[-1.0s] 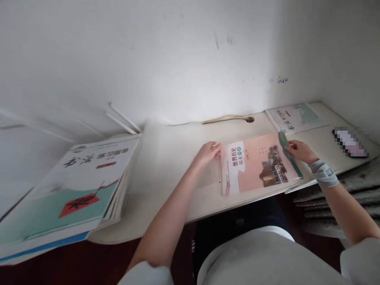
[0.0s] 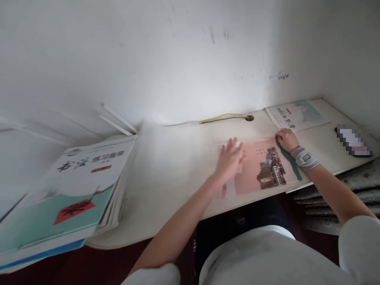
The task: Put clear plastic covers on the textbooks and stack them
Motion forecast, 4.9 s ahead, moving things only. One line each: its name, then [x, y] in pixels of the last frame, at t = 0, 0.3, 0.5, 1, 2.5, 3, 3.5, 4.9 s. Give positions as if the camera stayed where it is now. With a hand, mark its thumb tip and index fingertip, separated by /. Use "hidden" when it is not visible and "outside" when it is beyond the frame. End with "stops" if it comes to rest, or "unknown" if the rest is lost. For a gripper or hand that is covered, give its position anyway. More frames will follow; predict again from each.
left hand: [245, 159]/[244, 146] [264, 188]/[265, 170] [257, 182]/[257, 166] [224, 147]/[222, 145] [263, 169]/[256, 153] [245, 156]/[236, 143] [223, 147]/[219, 148] [251, 157]/[245, 145]
right hand: [279, 136]/[275, 135] [250, 182]/[244, 163] [258, 179]/[253, 161] [279, 141]/[279, 136] [261, 143]/[258, 138] [264, 153]/[262, 141] [282, 138]/[283, 139] [271, 141]/[269, 132]

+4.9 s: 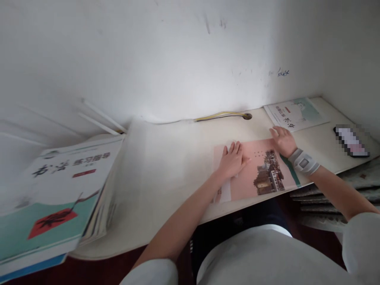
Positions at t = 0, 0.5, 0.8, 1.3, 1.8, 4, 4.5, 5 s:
pink history workbook with green trim and clear cover: [255, 168] [254, 167] [255, 168] [255, 171] [254, 172] [276, 188] [301, 117] [297, 113]
left hand: [249, 158]/[243, 146] [252, 170]/[250, 156] [242, 157]/[238, 146] [217, 147]/[220, 147] [214, 145]/[211, 137] [252, 159]/[255, 154] [229, 198]/[231, 181] [228, 202]/[230, 191]
right hand: [270, 141]/[268, 132] [260, 159]/[256, 144] [264, 151]/[264, 139] [263, 142]/[264, 139] [269, 135]/[267, 137] [302, 187]/[300, 174] [318, 117]/[318, 117] [316, 115]/[324, 115]

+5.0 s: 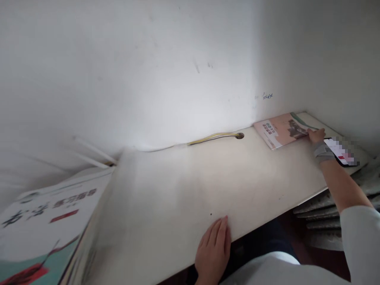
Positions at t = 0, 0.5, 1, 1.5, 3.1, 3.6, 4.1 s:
pink history workbook with green trim and clear cover: [286, 129] [284, 133] [282, 136] stops
white and green calligraphy textbook: [42, 230] [42, 230] [42, 230] [42, 230] outside [154, 161] [198, 191]
clear plastic book cover: hidden [150, 209] [165, 203] [174, 204] [219, 185] [221, 181] [221, 180]
left hand: [226, 232]/[228, 218] [196, 213]/[182, 204] [208, 221]/[197, 205] [144, 233]/[164, 209] outside [62, 231]/[79, 207] [162, 220]/[168, 210]
right hand: [305, 128]/[313, 128] [279, 147]/[284, 136] [215, 226]/[212, 202] [212, 243]/[207, 213] [256, 210]/[253, 192] stops

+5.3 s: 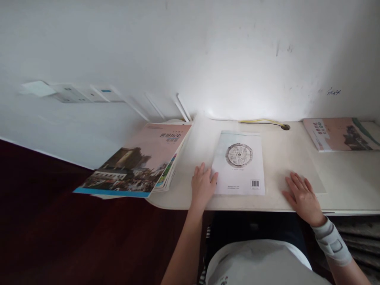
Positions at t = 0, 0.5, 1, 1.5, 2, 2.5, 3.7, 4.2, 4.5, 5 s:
white and green calligraphy textbook: [239, 163] [242, 162] [251, 162] [253, 162] [253, 161] [254, 161] [258, 162] [259, 163] [255, 162] [258, 160]
clear plastic book cover: [261, 162] [262, 159] [257, 157] [259, 158] [259, 157] [259, 157] [262, 157] [262, 158] [262, 157] [264, 155]
left hand: [215, 173]/[212, 171] [248, 178]/[236, 159] [282, 184]/[286, 177] [286, 184]/[290, 177] [290, 182]/[295, 174] [289, 182]/[293, 174] [295, 186]/[298, 180] [298, 195]/[298, 185] [286, 154]/[287, 147] [285, 160]/[287, 151]
right hand: [285, 192]/[287, 179] [285, 191]/[286, 179] [295, 182]/[298, 172] [299, 178]/[298, 182] [300, 178]/[300, 175] [304, 178]/[301, 170] [306, 174]/[309, 166] [301, 177]/[302, 166] [297, 179]/[294, 169] [296, 178]/[293, 170]

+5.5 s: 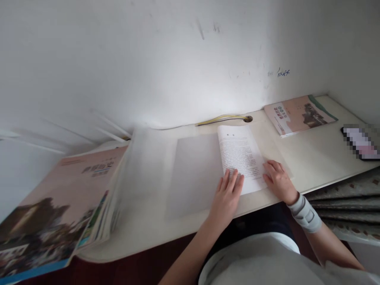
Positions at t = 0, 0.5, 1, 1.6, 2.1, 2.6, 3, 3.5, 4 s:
white and green calligraphy textbook: [220, 166] [224, 165] [225, 165] [226, 164] [227, 164] stops
left hand: [233, 190]/[242, 177] [245, 186]/[253, 177] [248, 186]/[256, 179] [248, 183]/[255, 173] [254, 185]/[260, 176] [257, 185]/[264, 176] [249, 186]/[256, 174] [252, 186]/[258, 178] [258, 192]/[264, 180]
right hand: [267, 173]/[263, 165] [272, 169]/[278, 156] [273, 168]/[277, 156] [274, 168]/[278, 156] [274, 168]/[278, 156] [274, 168]/[277, 156] [273, 173]/[276, 158] stops

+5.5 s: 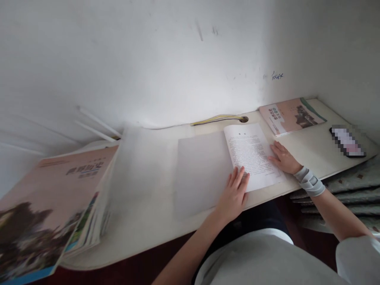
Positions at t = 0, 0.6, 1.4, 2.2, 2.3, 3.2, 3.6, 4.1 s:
left hand: [245, 192]/[249, 175] [248, 187]/[255, 180] [250, 187]/[258, 178] [243, 191]/[245, 171] [243, 191]/[248, 172] [242, 194]/[251, 178] [240, 145]/[233, 137] [244, 146]/[235, 135]
right hand: [268, 158]/[270, 146] [267, 160]/[270, 147] [267, 163]/[269, 149] [262, 188]/[261, 189] [262, 188]/[262, 189] [271, 165]/[277, 149] [269, 155]/[274, 143] [268, 157]/[274, 143]

